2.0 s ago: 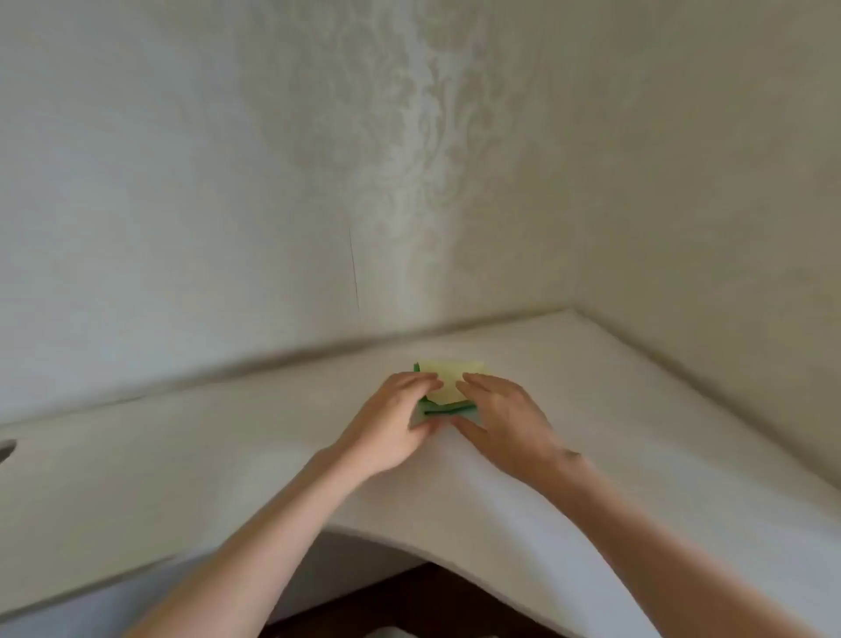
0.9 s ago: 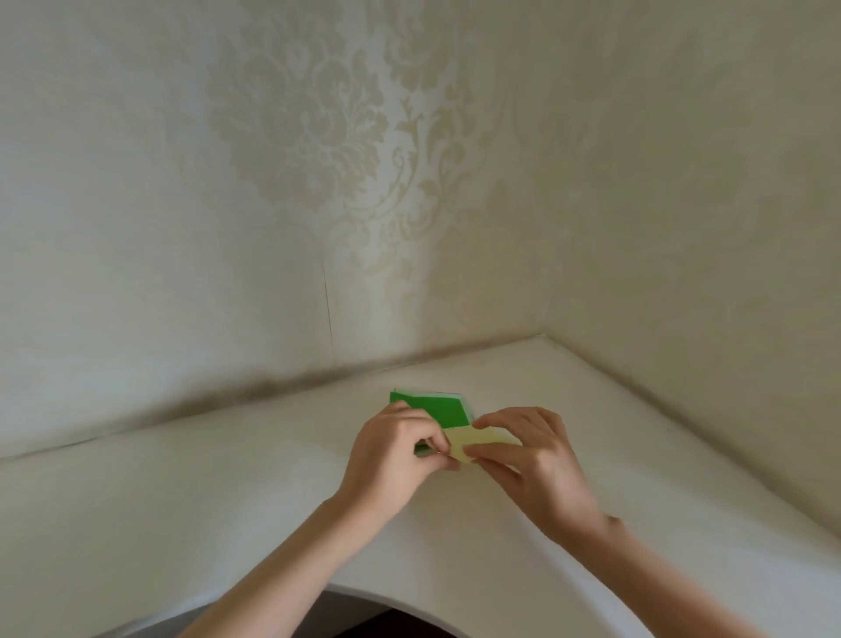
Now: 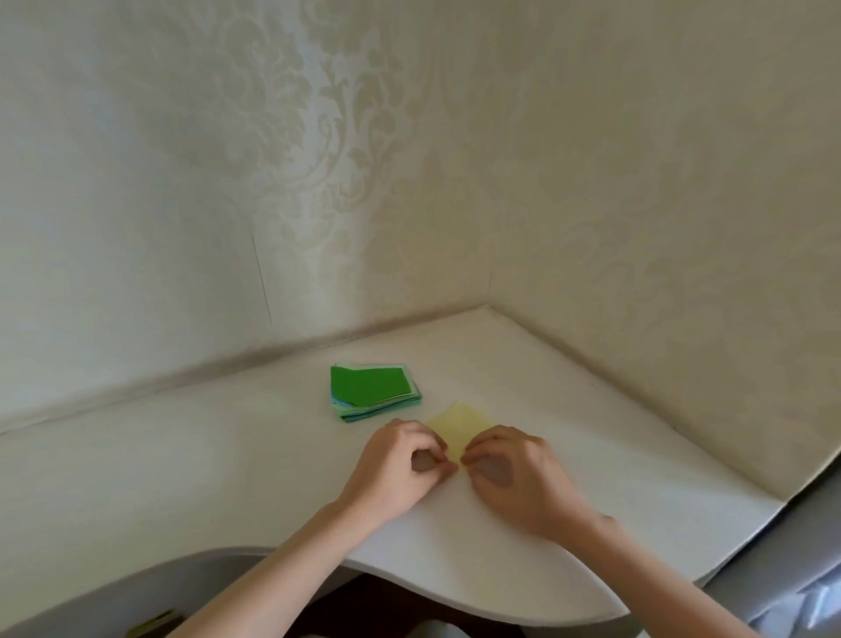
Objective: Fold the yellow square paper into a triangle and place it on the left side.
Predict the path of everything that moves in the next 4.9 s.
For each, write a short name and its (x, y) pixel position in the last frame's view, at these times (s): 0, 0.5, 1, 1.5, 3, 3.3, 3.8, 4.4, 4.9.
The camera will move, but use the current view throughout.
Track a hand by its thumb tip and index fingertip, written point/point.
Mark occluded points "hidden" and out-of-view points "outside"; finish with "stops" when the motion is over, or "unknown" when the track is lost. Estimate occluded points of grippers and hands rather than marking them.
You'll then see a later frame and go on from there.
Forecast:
yellow paper: (460, 429) (458, 429) (444, 434) (443, 439) (427, 449) (415, 451) (418, 447) (423, 450) (370, 437)
left hand: (456, 465)/(446, 465) (443, 457)/(449, 450) (411, 448)/(437, 439) (425, 459)/(422, 458) (408, 463)/(402, 472) (392, 454)/(384, 458) (410, 442)/(383, 440) (408, 443)/(395, 421) (354, 438)/(348, 435)
right hand: (473, 472)/(461, 466) (457, 470)/(458, 460) (456, 466)/(456, 470) (447, 488)/(459, 481) (448, 485)/(437, 441) (434, 450)/(441, 460) (425, 446)/(449, 445) (445, 450)/(450, 442) (417, 413)/(410, 400)

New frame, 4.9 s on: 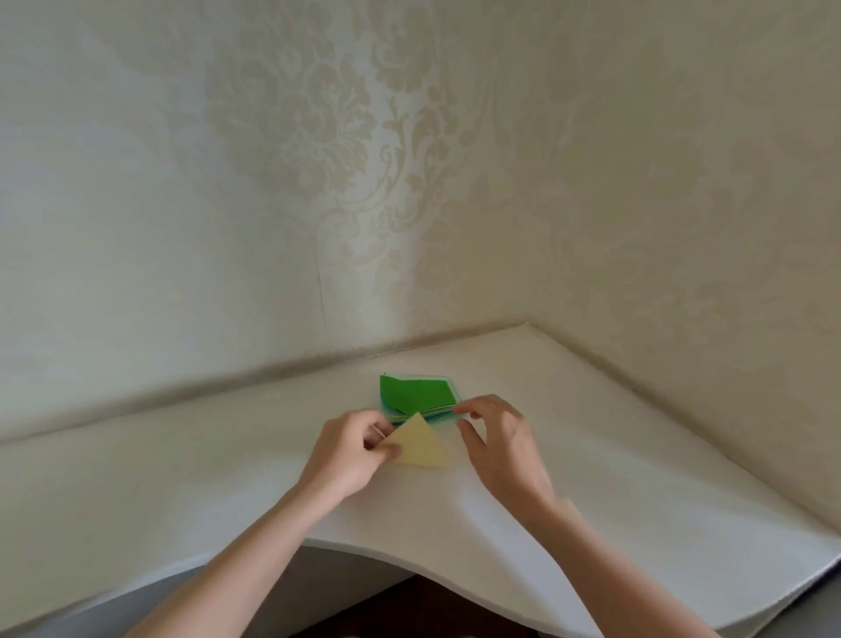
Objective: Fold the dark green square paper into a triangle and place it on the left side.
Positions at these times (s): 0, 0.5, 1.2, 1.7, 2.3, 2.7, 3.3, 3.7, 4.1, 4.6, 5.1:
yellow paper: (417, 445) (326, 404) (315, 386) stops
dark green paper: (418, 395) (418, 395) (417, 393) (450, 440) (448, 445) (442, 446) (450, 450) (450, 448) (451, 450) (459, 446) (442, 463)
left hand: (402, 445)/(397, 441) (301, 400)/(301, 398) (386, 403)/(391, 392) (429, 466)/(428, 466) (431, 461)/(430, 450) (400, 466)/(425, 447) (431, 466)/(433, 465) (442, 454)/(433, 421) (440, 456)/(429, 428) (451, 461)/(455, 447) (444, 478)/(435, 466)
right hand: (462, 424)/(456, 411) (391, 412)/(396, 390) (404, 411)/(399, 406) (436, 469)/(436, 467) (453, 465)/(446, 441) (443, 460)/(448, 463) (464, 478)/(462, 476) (455, 461)/(467, 470) (458, 466)/(470, 448) (464, 468)/(465, 448) (488, 476)/(439, 429)

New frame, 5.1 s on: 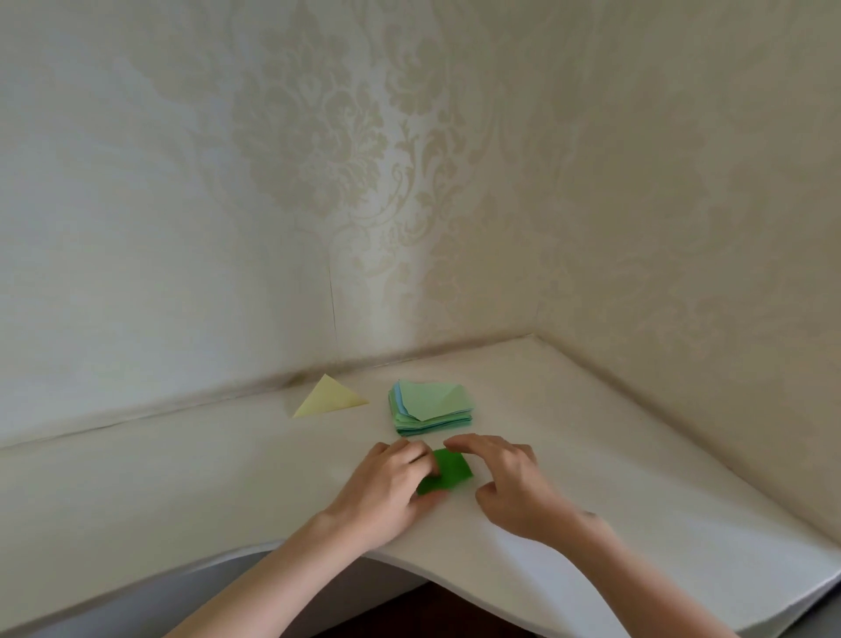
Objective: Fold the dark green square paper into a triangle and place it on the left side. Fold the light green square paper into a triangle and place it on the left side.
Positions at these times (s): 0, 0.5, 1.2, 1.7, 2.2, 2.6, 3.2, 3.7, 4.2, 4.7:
dark green paper: (448, 470) (416, 460) (412, 467) (417, 463) (333, 414) (343, 398) (337, 396) stops
light green paper: (434, 400) (434, 400) (434, 400) (434, 400) (434, 400) (435, 399) (448, 423) (448, 438) (443, 443) (439, 445)
left hand: (450, 485)/(441, 473) (408, 454)/(396, 461) (390, 460)/(391, 455) (408, 463)/(404, 444) (313, 413)/(314, 409) (329, 401)/(326, 394) (414, 439)/(418, 425) (430, 468)/(427, 474) (427, 472)/(431, 460) (406, 470)/(425, 454)
right hand: (492, 483)/(446, 437) (422, 460)/(432, 449) (438, 468)/(437, 453) (436, 467)/(431, 452) (412, 416)/(416, 412) (416, 434)/(423, 436) (433, 449)/(436, 450) (431, 471)/(435, 471) (440, 481)/(437, 462) (441, 469)/(441, 479)

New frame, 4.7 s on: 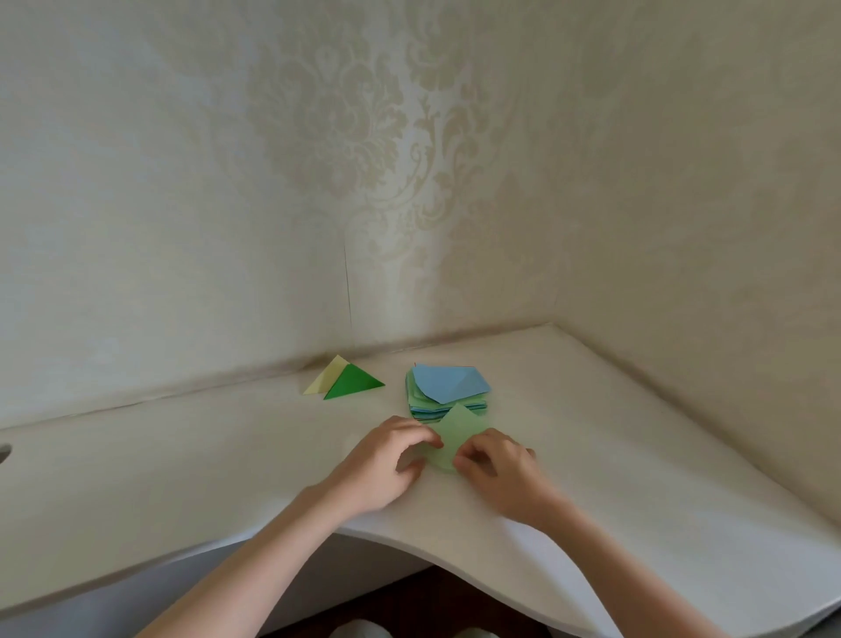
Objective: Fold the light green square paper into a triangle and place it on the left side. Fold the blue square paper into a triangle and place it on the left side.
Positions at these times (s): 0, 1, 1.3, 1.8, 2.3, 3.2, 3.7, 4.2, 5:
light green paper: (453, 433) (453, 442) (450, 448) (467, 450) (436, 452) (430, 452) (439, 450) (380, 429) (367, 388)
left hand: (420, 458)/(440, 442) (452, 458)/(442, 435) (427, 455)/(434, 437) (487, 486)/(460, 448) (424, 474)/(422, 472) (409, 443)/(397, 442) (432, 440)/(417, 420) (365, 417)/(365, 411) (356, 381)/(356, 372)
right hand: (456, 458)/(456, 468) (454, 465)/(467, 465) (467, 474)/(469, 450) (504, 457)/(480, 433) (454, 461)/(448, 443) (446, 454)/(462, 434) (459, 455)/(464, 443) (437, 403)/(442, 381) (442, 393)/(441, 397)

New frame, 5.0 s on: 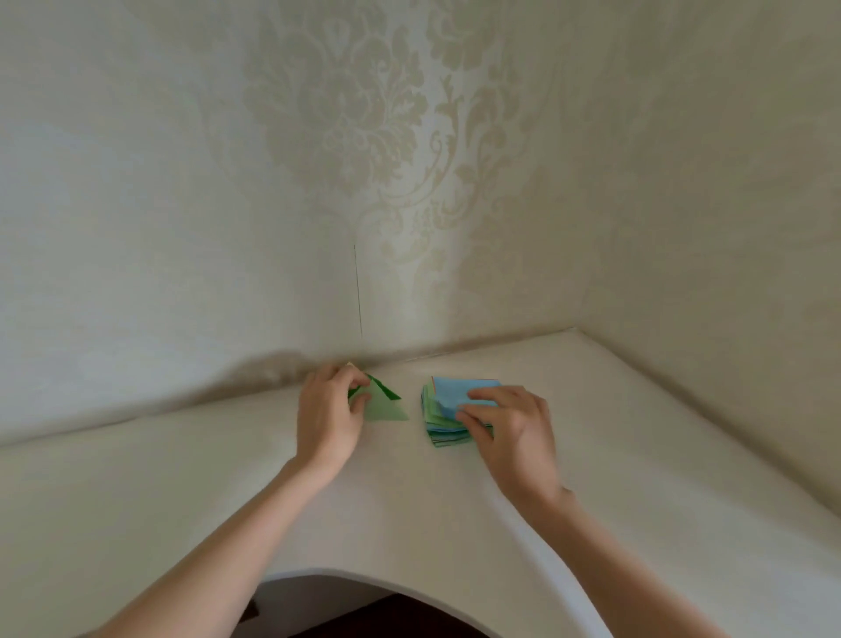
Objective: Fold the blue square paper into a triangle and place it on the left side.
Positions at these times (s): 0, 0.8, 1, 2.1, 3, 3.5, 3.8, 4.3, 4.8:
blue paper: (463, 393) (487, 472) (480, 473) (476, 477) (476, 478) (486, 483) (490, 487) (449, 491) (455, 487)
left hand: (367, 396)/(367, 387) (466, 492)/(466, 476) (467, 489)/(465, 471) (439, 489)/(453, 488) (468, 487)/(459, 454) (488, 493)/(488, 468) (506, 511)/(482, 479) (427, 491)/(441, 479) (448, 481)/(438, 467)
right hand: (464, 414)/(462, 417) (471, 495)/(475, 474) (460, 497)/(473, 469) (479, 500)/(484, 484) (479, 497)/(485, 467) (499, 500)/(485, 468) (547, 508)/(494, 449) (456, 487)/(449, 465) (459, 490)/(474, 460)

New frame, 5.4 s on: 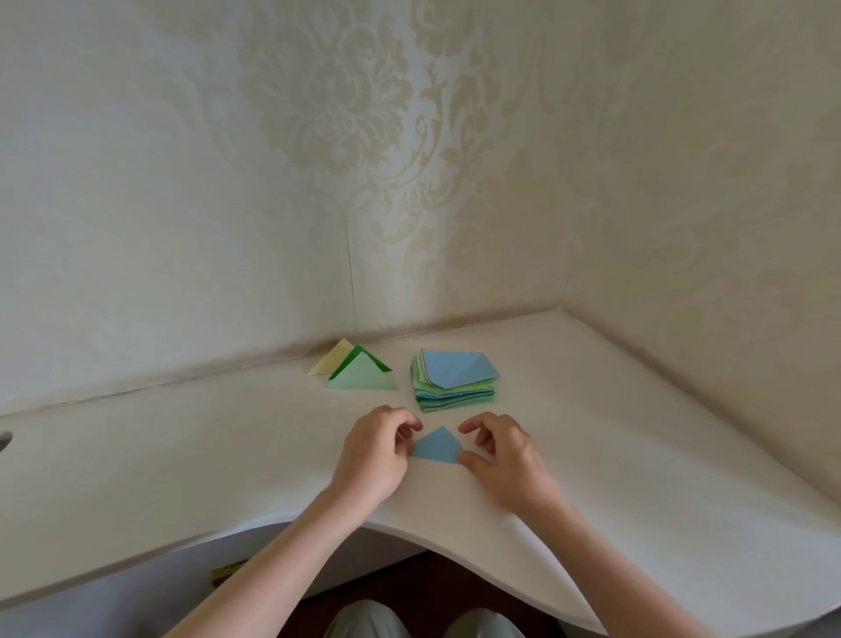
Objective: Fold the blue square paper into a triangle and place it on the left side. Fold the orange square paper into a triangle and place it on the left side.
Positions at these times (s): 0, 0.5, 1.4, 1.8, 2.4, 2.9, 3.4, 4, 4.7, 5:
blue paper: (438, 446) (439, 443) (377, 380) (368, 382) stops
blue paper: (459, 368) (459, 368) (454, 369) (463, 394) (474, 423) (470, 421) (468, 426) (462, 441) stops
left hand: (408, 437)/(422, 426) (420, 429)/(424, 427) (363, 385)/(365, 376) (436, 430)/(436, 404) (459, 455)/(456, 458) (457, 453)/(458, 444) (418, 456)/(454, 442) (438, 458)/(440, 457) (459, 452)/(442, 434) (433, 452)/(434, 438)
right hand: (458, 450)/(460, 428) (452, 432)/(457, 416) (450, 396)/(449, 404) (461, 421)/(466, 422) (462, 458)/(464, 454) (461, 462)/(465, 447) (454, 461)/(458, 453) (472, 475)/(480, 459) (458, 461)/(473, 458) (474, 470)/(472, 446)

